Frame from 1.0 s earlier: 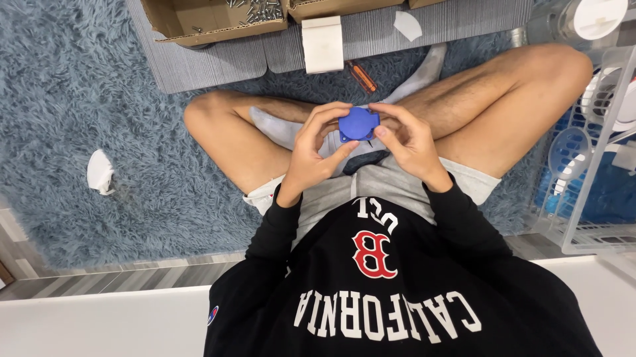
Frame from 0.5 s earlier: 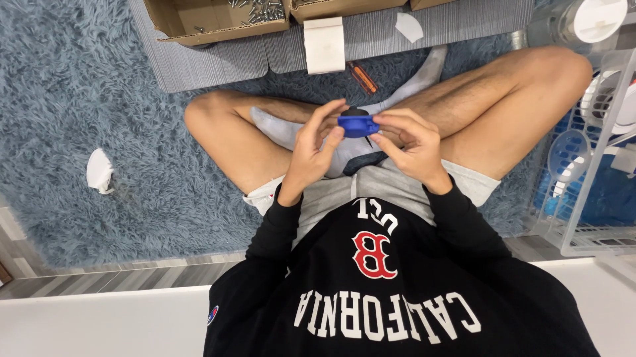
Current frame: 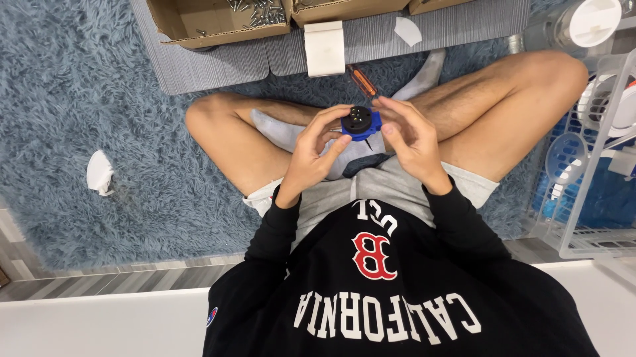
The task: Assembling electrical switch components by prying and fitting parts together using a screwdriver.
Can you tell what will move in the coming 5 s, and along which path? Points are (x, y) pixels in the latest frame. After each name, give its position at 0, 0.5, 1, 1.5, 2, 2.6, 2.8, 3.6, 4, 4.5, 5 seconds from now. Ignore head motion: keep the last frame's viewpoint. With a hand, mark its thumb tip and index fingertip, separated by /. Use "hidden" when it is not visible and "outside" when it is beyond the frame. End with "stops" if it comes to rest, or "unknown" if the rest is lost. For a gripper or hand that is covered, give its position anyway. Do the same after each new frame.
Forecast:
blue and black round socket cover: (360, 122) (359, 121) (361, 120) (357, 124) (357, 130) (356, 144) (354, 145) (329, 103) outside outside outside
left hand: (349, 135)/(350, 108) (351, 133)/(345, 99) (357, 141)/(351, 112) (361, 146)/(351, 108) (363, 148)/(353, 110) (345, 132)/(364, 111) (340, 134)/(364, 111) (335, 135)/(325, 86) outside (321, 76)/(299, 48) (330, 65)/(346, 53)
right hand: (383, 124)/(380, 99) (375, 127)/(374, 111) (378, 125)/(373, 104) (372, 135)/(370, 111) (352, 156)/(357, 119) (349, 162)/(352, 132) (346, 164)/(346, 133) (367, 139)/(377, 107) (367, 137)/(373, 101) (364, 131)/(367, 104) (362, 129)/(362, 108)

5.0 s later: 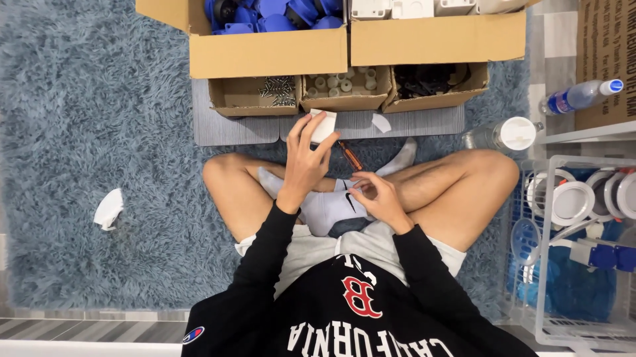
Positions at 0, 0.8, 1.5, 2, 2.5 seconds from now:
white square switch housing: (322, 126) (360, 193) (354, 189) (343, 195) (334, 191)
left hand: (330, 139)/(341, 131) (370, 215)/(350, 190) (329, 185)/(351, 170) (318, 186)/(344, 174) (327, 215)/(334, 167)
right hand: (349, 192)/(351, 176) (379, 183)/(361, 171) (340, 206)/(359, 171) (331, 213)/(353, 181) (342, 212)/(358, 173)

